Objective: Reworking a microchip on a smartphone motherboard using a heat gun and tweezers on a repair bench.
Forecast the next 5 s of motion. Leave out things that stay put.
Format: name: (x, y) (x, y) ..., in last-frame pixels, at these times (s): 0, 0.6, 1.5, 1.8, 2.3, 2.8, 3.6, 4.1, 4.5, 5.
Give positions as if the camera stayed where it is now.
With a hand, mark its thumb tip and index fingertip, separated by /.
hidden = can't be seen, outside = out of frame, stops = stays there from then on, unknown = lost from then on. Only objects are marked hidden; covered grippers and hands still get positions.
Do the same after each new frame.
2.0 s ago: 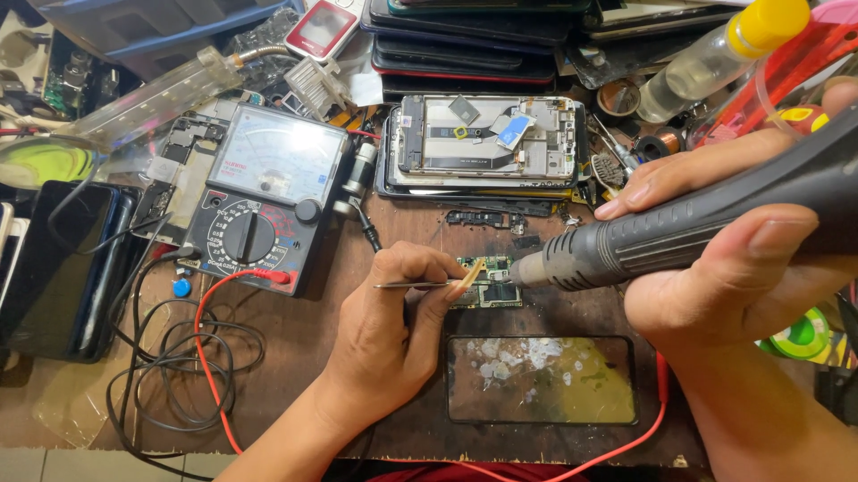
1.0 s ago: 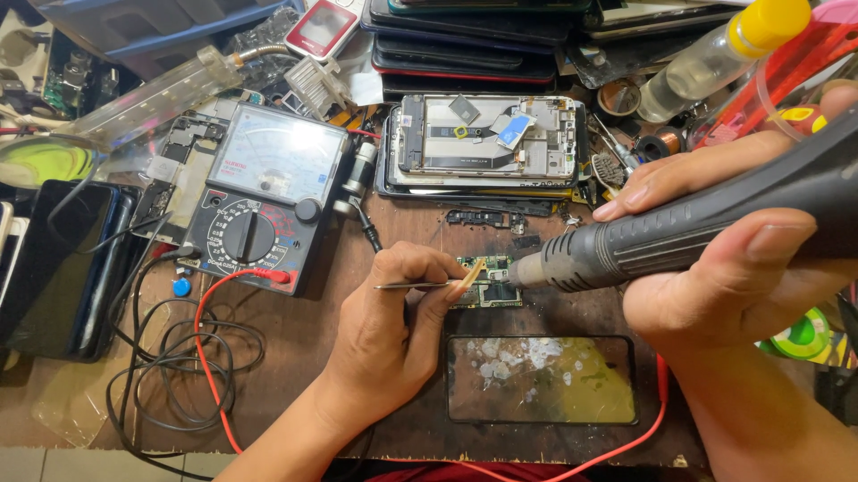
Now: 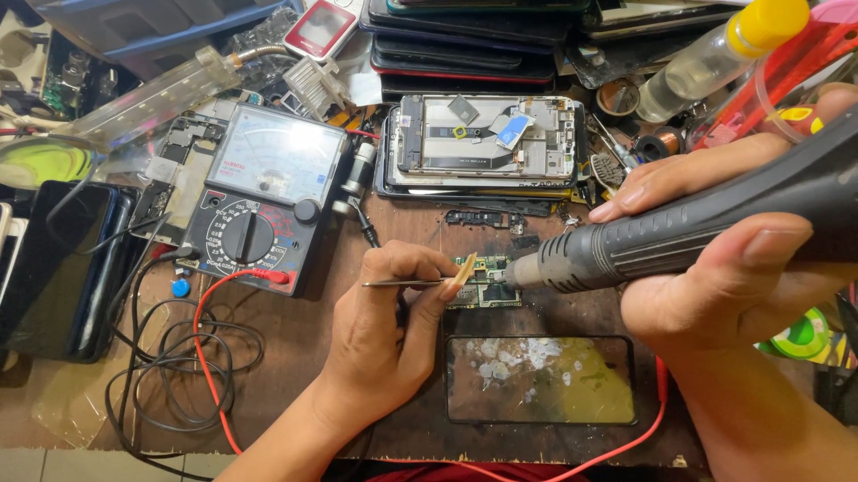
right hand: (776, 212)/(807, 116) (775, 212)/(786, 140) (783, 204)/(731, 158) (776, 209)/(772, 134) (776, 217)/(786, 136) (780, 202)/(799, 116) (779, 205)/(681, 209) (777, 217)/(811, 126) (770, 206)/(761, 138) (777, 195)/(783, 100)

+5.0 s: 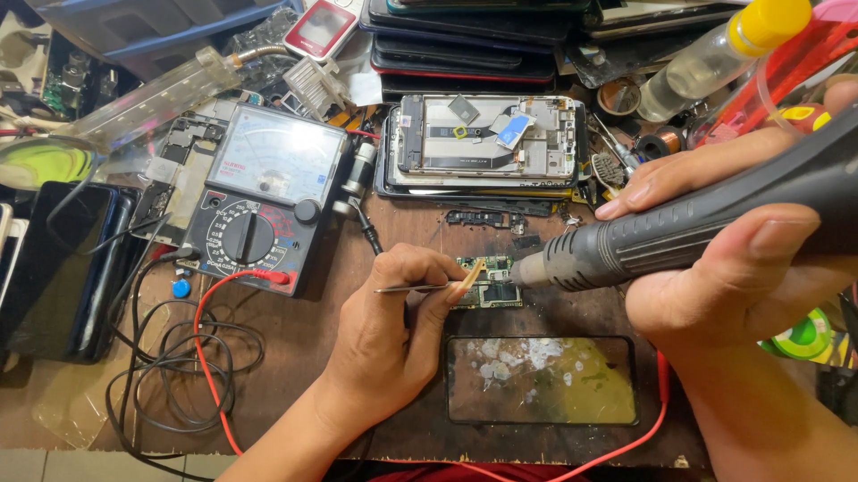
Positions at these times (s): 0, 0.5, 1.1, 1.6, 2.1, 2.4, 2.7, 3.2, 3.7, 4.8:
right hand: (782, 196)/(786, 100) (781, 199)/(799, 102) (778, 209)/(725, 155) (760, 196)/(786, 102) (769, 200)/(804, 83) (772, 203)/(811, 81) (772, 199)/(802, 81) (767, 203)/(801, 81) (773, 198)/(810, 79) (779, 204)/(806, 83)

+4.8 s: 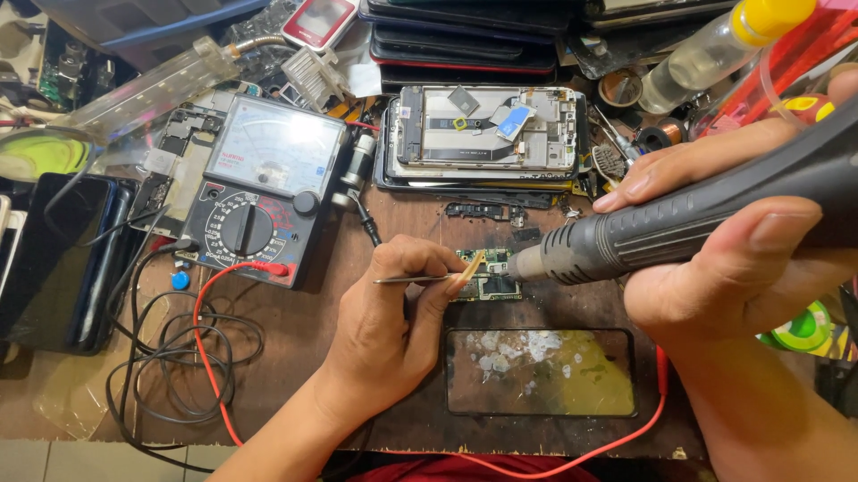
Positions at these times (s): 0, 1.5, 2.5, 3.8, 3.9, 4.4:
metal tweezers: (425, 278) (422, 278) (422, 280) (423, 280) (423, 280) (408, 266)
left hand: (451, 280)/(436, 269) (448, 280)/(436, 270) (451, 280)/(436, 269) (449, 281)/(434, 270) (449, 281)/(433, 272) (439, 267)/(421, 261)
right hand: (784, 190)/(813, 69) (787, 195)/(810, 72) (789, 190)/(779, 94) (789, 190)/(758, 92) (788, 193)/(762, 90) outside/(721, 179)

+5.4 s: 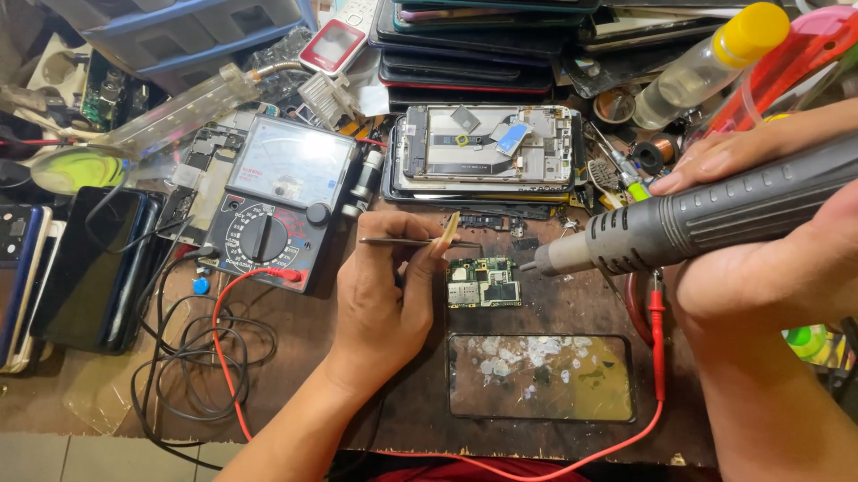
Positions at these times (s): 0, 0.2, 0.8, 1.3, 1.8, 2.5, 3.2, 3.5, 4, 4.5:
black heat gun: (711, 217) (710, 217) (698, 224) (678, 229) stops
metal tweezers: (417, 241) (416, 241) (409, 275) (430, 292) (432, 293) stops
left hand: (434, 245)/(420, 240) (433, 244)/(420, 239) (438, 278)/(419, 264) (455, 293)/(443, 286) (458, 295)/(445, 287) stops
right hand: outside/(729, 176) (857, 184)/(726, 179) (791, 199)/(803, 103) (752, 206)/(774, 100) (757, 211)/(673, 226) (752, 205)/(647, 227) (758, 199)/(659, 233) (749, 207)/(646, 232) stops

